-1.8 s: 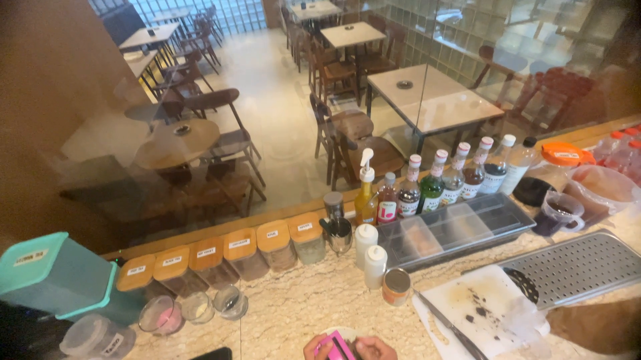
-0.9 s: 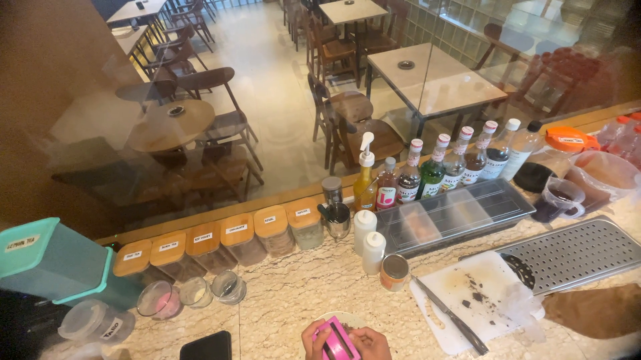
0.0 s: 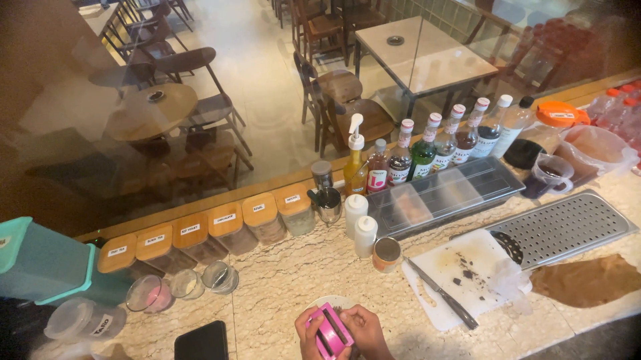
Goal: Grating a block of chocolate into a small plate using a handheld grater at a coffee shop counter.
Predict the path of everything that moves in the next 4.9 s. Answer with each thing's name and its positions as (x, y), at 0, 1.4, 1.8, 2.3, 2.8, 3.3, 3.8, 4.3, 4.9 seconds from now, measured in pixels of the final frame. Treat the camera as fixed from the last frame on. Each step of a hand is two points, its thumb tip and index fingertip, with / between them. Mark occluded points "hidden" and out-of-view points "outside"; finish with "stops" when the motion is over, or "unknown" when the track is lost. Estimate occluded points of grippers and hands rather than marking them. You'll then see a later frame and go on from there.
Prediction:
right hand: (341, 315)/(341, 320) (343, 320)/(345, 321) (343, 317)/(339, 312) (349, 318)/(343, 307) (348, 315)/(349, 305) (348, 323)/(348, 313) (348, 321)/(345, 319) (349, 319)/(347, 320) (347, 322)/(345, 327)

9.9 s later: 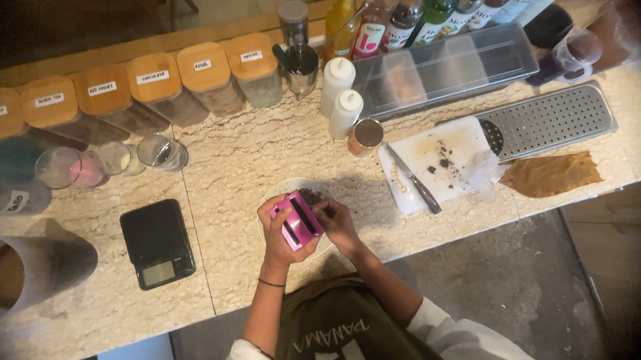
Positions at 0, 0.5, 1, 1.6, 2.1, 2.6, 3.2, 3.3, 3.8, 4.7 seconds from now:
small piece of dark chocolate: (316, 209) (316, 210) (327, 208) (366, 188) (434, 174) (436, 174) stops
left hand: (322, 238)/(290, 207) (321, 238)/(289, 206) (320, 237)/(288, 206) (320, 237)/(287, 207) (319, 240)/(286, 209) (319, 240)/(286, 209) (319, 239)/(286, 207) (320, 239)/(287, 207) (320, 237)/(287, 206) (319, 265)/(268, 225)
right hand: (310, 207)/(311, 212) (311, 206)/(312, 210) (327, 207)/(323, 207) (359, 191)/(356, 189) (429, 179)/(429, 173) (429, 178)/(431, 173) (318, 203)/(317, 203) (315, 202)/(316, 199) (312, 203)/(313, 204) (408, 176)/(421, 168)

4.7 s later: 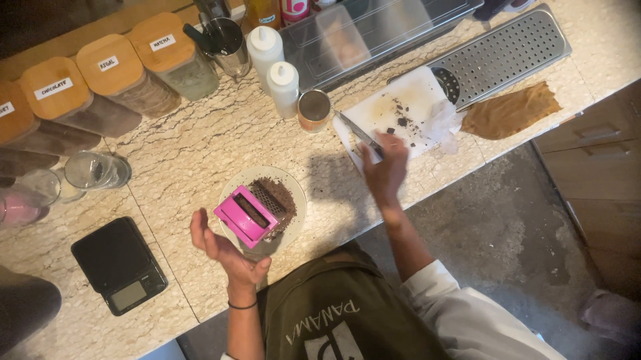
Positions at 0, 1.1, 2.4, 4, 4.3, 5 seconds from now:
clear plastic glove: (443, 124) (371, 169) (362, 155) (396, 172) (401, 176) (383, 182)
left hand: (277, 259)/(208, 231) (356, 184)/(359, 181) (364, 199)/(365, 202) (377, 216)/(375, 218) (380, 228)/(377, 226) (279, 242)/(211, 207)
right hand: (364, 145)/(375, 133) (364, 200)/(360, 196) (370, 182)/(376, 149) (445, 168)/(412, 129) (359, 166)/(369, 129) (370, 158)/(352, 157)

